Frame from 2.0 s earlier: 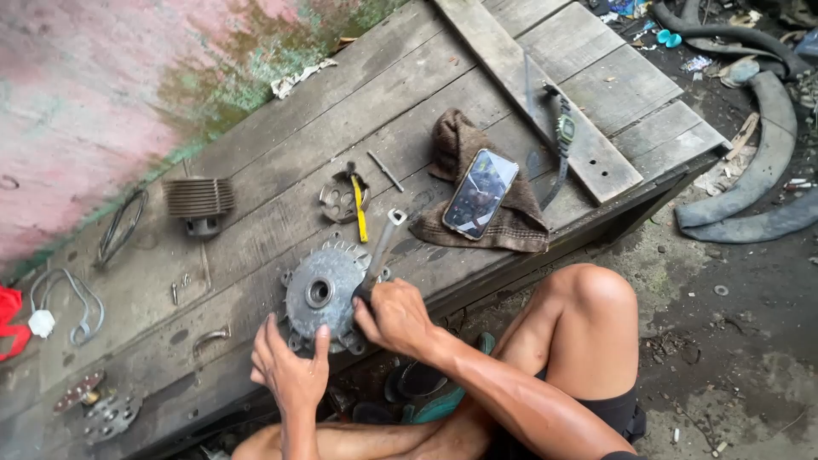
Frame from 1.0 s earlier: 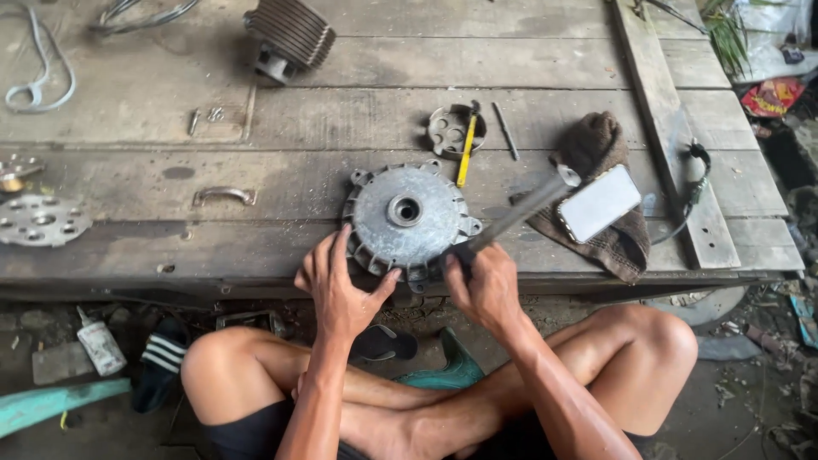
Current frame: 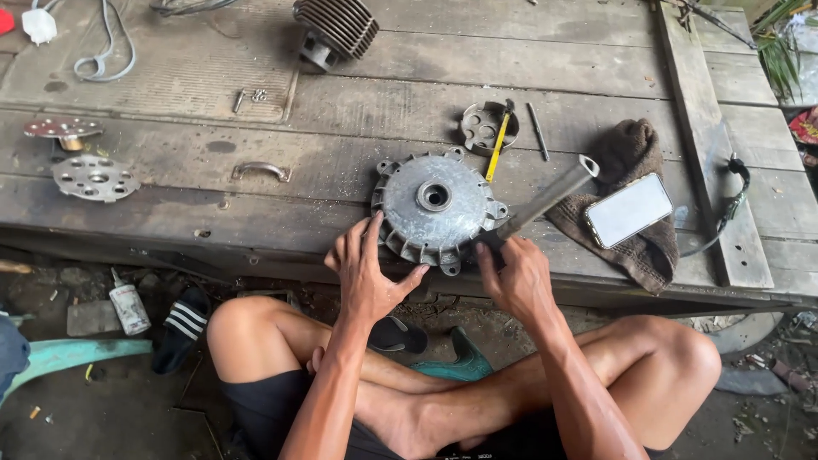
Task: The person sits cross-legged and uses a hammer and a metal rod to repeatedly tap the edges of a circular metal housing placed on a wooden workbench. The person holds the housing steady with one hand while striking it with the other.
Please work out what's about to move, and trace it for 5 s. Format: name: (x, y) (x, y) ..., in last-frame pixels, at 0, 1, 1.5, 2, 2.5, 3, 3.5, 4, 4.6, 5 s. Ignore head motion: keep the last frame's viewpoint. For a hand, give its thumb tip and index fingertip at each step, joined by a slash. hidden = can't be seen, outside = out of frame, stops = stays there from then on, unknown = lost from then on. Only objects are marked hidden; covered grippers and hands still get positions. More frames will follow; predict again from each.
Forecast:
metal-handled tool with dark blade: (533, 210) (537, 214) (540, 210) (562, 259) (553, 331) (500, 363) (481, 359) stops
round finned metal housing: (435, 206) (427, 207) (428, 207) (423, 204) (422, 207) (409, 219) stops
left hand: (424, 272)/(379, 215) (436, 273)/(388, 223) (436, 273)/(386, 219) (440, 268)/(386, 212) (423, 269)/(404, 223) (409, 284)/(391, 232) (429, 266)/(373, 219) (431, 268)/(378, 214) stops
right hand: (471, 252)/(484, 267) (478, 246)/(477, 271) (477, 244)/(478, 272) (489, 258)/(488, 276) (493, 289)/(494, 268) (462, 305)/(465, 293) (454, 299)/(456, 293) stops

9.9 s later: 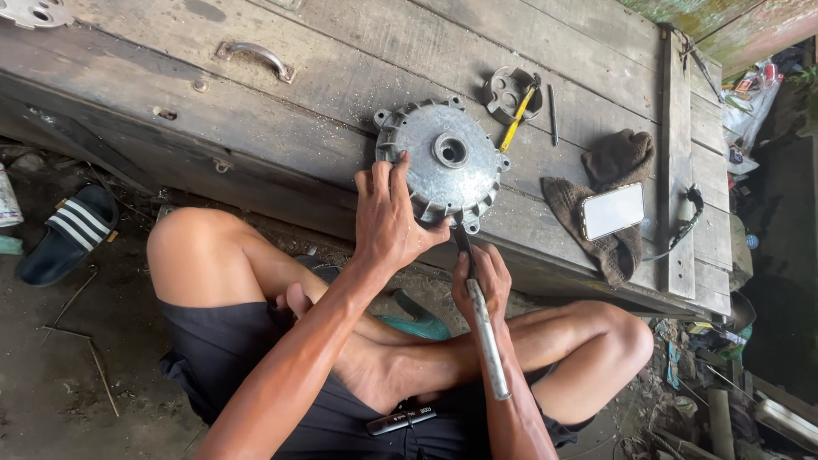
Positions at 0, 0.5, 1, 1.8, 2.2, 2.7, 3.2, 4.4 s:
metal-handled tool with dark blade: (483, 313) (483, 317) (482, 314) (493, 323) (483, 312) (487, 316) (516, 305) (496, 292)
right hand: (465, 255)/(464, 253) (469, 261)/(467, 257) (467, 258)/(463, 255) (475, 262)/(470, 263) (466, 257)/(464, 256) (468, 259)/(464, 260) (499, 247)/(487, 247) (480, 238)/(478, 237)

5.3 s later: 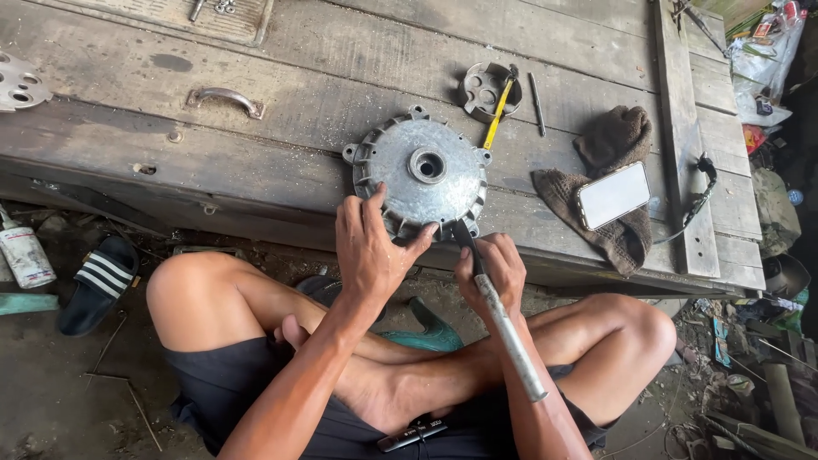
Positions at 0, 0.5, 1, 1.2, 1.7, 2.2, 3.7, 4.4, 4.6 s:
metal-handled tool with dark blade: (497, 310) (510, 302) (496, 309) (493, 310) (499, 305) (524, 288) (520, 301) (486, 314) (482, 315)
left hand: (434, 228)/(383, 187) (427, 241)/(386, 193) (424, 242)/(390, 198) (423, 244)/(390, 197) stops
right hand: (467, 250)/(467, 250) (467, 237)/(471, 231) (461, 236)/(464, 230) (460, 238)/(461, 231) (460, 239)/(461, 232) (469, 230)/(469, 224) (472, 237)/(470, 233) (457, 245)/(461, 249) (458, 244)/(463, 263)

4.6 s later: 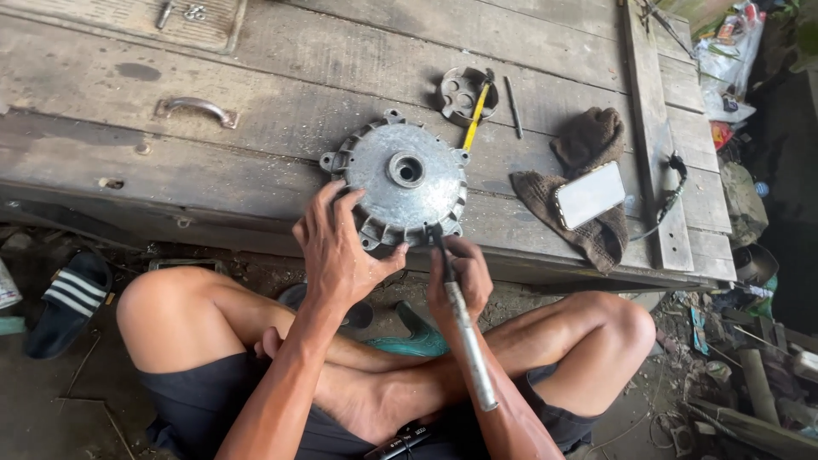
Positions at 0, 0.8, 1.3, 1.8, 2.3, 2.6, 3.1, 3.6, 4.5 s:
metal-handled tool with dark blade: (464, 319) (483, 315) (490, 307) (492, 305) (500, 291) (531, 299) (473, 313) (463, 318) (461, 319)
round finned metal housing: (401, 179) (412, 179) (412, 179) (411, 179) (415, 180) stops
right hand: (437, 248)/(444, 267) (443, 246)/(453, 260) (444, 244)/(448, 248) (441, 246)/(446, 249) (442, 244)/(452, 248) (487, 243)/(487, 253) (448, 249)/(456, 257) (436, 255)/(445, 262) (438, 256)/(443, 261)

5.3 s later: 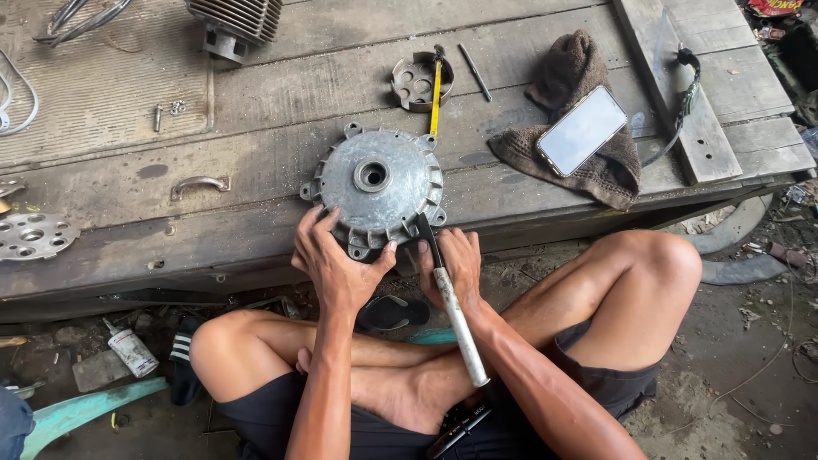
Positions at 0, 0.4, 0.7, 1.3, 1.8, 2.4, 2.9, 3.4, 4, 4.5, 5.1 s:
metal-handled tool with dark blade: (451, 299) (446, 297) (454, 296) (461, 293) (469, 288) (450, 298) (448, 298) (462, 294) (462, 294) (461, 293) (458, 300)
right hand: (423, 245)/(429, 256) (419, 247)/(423, 236) (422, 248)/(426, 244) (423, 248)/(425, 240) (427, 243)/(433, 244) (423, 245)/(430, 251) (418, 247)/(426, 245) (422, 250)/(423, 242) (416, 255)/(416, 246) (420, 253)/(419, 248) (415, 252)/(417, 254)

